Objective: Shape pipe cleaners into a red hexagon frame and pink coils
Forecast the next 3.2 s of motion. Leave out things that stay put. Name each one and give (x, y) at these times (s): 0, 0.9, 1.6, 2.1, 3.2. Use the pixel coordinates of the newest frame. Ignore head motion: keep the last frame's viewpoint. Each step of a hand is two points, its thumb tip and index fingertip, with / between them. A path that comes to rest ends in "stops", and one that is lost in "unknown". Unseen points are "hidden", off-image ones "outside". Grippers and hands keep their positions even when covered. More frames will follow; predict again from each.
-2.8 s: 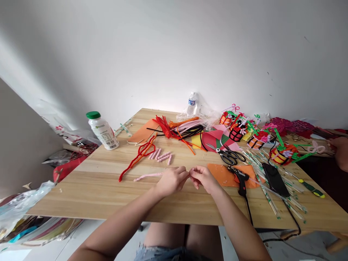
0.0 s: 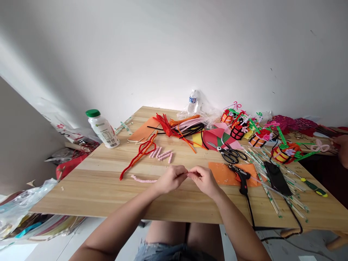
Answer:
long pink pipe cleaner: (151, 181) (140, 181) (188, 181) (204, 165) (210, 168)
right hand: (188, 173)/(189, 176) (189, 179)/(188, 181) (190, 177)/(191, 181) (224, 150)/(221, 157) (240, 149)/(240, 156)

